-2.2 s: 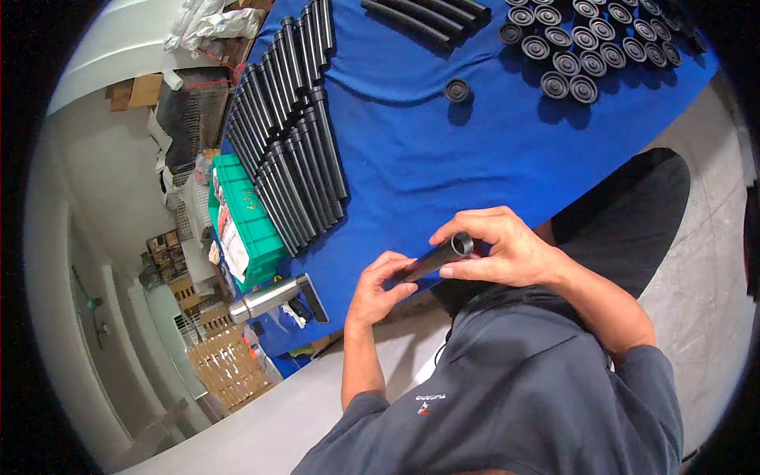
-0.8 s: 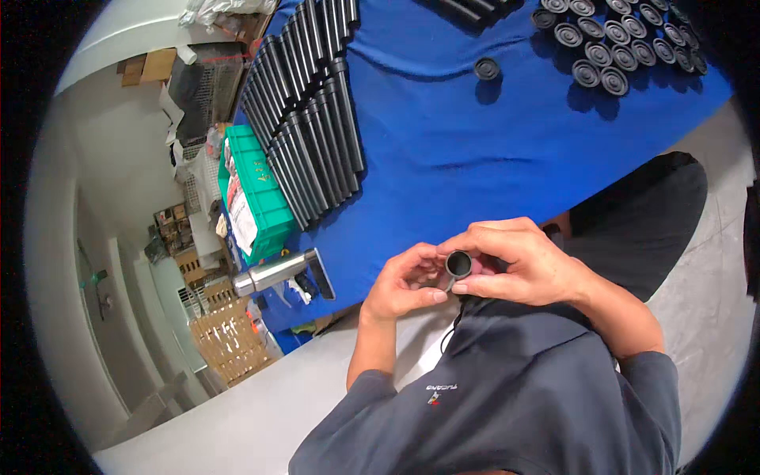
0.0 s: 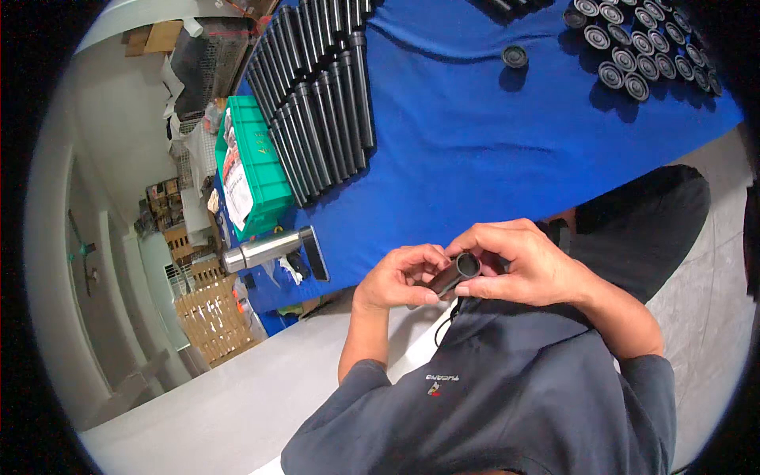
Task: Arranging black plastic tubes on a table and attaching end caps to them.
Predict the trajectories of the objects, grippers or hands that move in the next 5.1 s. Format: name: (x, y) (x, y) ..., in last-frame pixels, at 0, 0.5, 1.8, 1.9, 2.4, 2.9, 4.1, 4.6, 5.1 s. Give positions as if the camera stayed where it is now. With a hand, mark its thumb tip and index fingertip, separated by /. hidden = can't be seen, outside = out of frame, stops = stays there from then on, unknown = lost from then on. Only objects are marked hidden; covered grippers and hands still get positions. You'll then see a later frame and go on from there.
black plastic tube: (451, 277) (462, 224) (447, 83) (450, 82) (454, 83) (454, 81) (493, 90) stops
round black end cap: (514, 57) (514, 57) (541, 80) (546, 81) (547, 87) (546, 87) (580, 124) (578, 119) (576, 119)
left hand: (433, 300)/(444, 269) (439, 241)/(435, 218) (486, 80)/(469, 66) (489, 80)/(471, 66) (496, 82)/(481, 72) (500, 79)/(487, 74) (488, 85)/(483, 72) stops
right hand: (465, 291)/(457, 257) (488, 231)/(492, 207) (535, 95)/(533, 69) (538, 94)/(536, 70) (542, 99)/(540, 76) (541, 99)/(538, 76) (548, 126)/(559, 104) (546, 120)/(557, 100) (545, 120)/(555, 97)

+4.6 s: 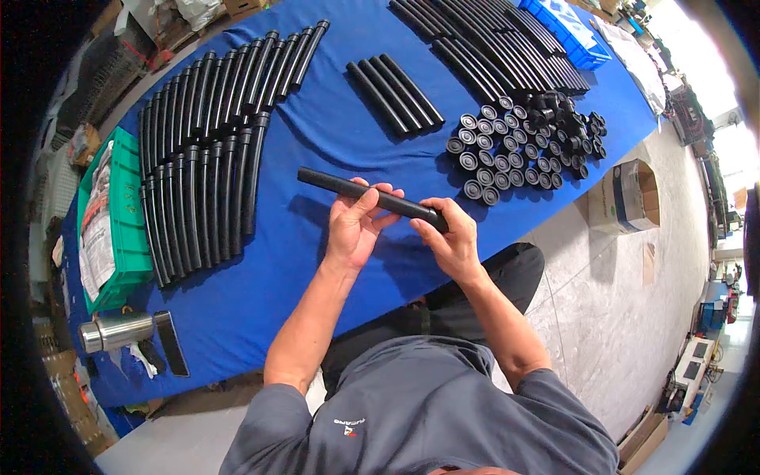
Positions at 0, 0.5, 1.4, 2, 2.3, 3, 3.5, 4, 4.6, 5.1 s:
round black end cap: (441, 222) (439, 222) (437, 231) (440, 232) (457, 223) (459, 219) (447, 223) (445, 221) (442, 228) (442, 231)
left hand: (369, 191)/(366, 184) (370, 192)/(366, 184) (369, 190)/(369, 185) (379, 193)/(373, 181) (388, 191)/(381, 182) (391, 185)/(384, 178) (382, 182)/(377, 179) (381, 184)/(376, 180) (371, 188)/(368, 181) (374, 190)/(370, 181)
right hand: (413, 224)/(423, 208) (413, 224)/(424, 206) (411, 234)/(422, 210) (419, 234)/(425, 212) (433, 222)/(436, 206) (435, 217)/(435, 200) (430, 216)/(430, 197) (425, 223)/(427, 199) (419, 230)/(427, 205) (421, 229)/(428, 205)

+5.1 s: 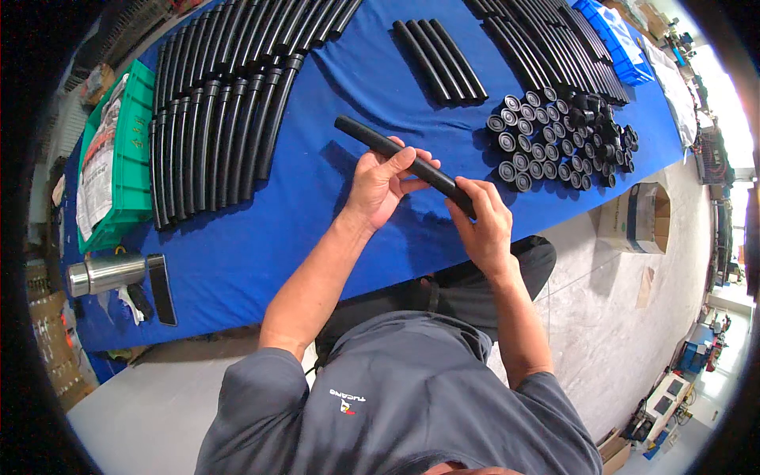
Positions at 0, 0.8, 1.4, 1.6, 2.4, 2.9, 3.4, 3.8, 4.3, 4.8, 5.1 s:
right hand: (449, 201)/(461, 178) (455, 201)/(464, 179) (448, 203)/(457, 182) (447, 209)/(448, 194) (444, 206)/(453, 185) (442, 212)/(447, 192) (449, 206)/(460, 184) (443, 208)/(453, 179) (446, 208)/(457, 186) (457, 207)/(457, 194) (457, 211)/(454, 200)

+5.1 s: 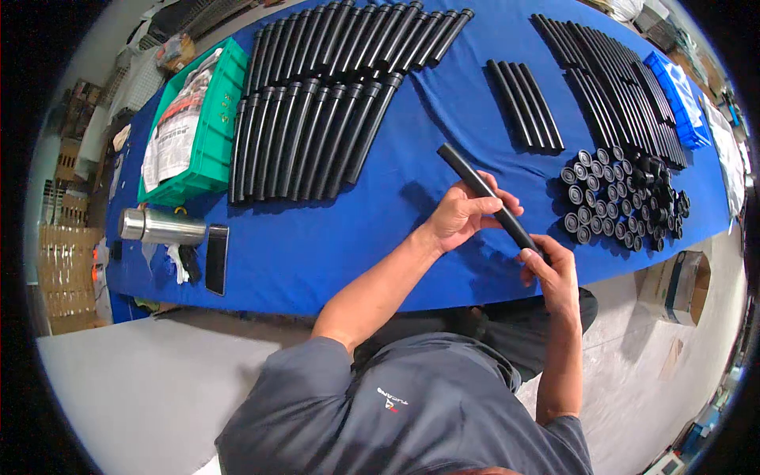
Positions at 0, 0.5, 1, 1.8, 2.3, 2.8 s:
black plastic tube: (492, 199) (502, 201) (498, 205) (421, 69) (351, 24) (350, 27)
round black end cap: (539, 255) (548, 256) (548, 258) (456, 30) outside outside
left hand: (497, 198)/(495, 184) (499, 196)/(496, 180) (461, 158)/(459, 146) (407, 111)/(392, 98) (352, 33)/(338, 33) (354, 35)/(342, 24)
right hand: (522, 251)/(521, 241) (528, 248)/(533, 233) (535, 253)/(535, 236) (481, 170)/(496, 143) (483, 184)/(490, 165) (487, 183)/(492, 166)

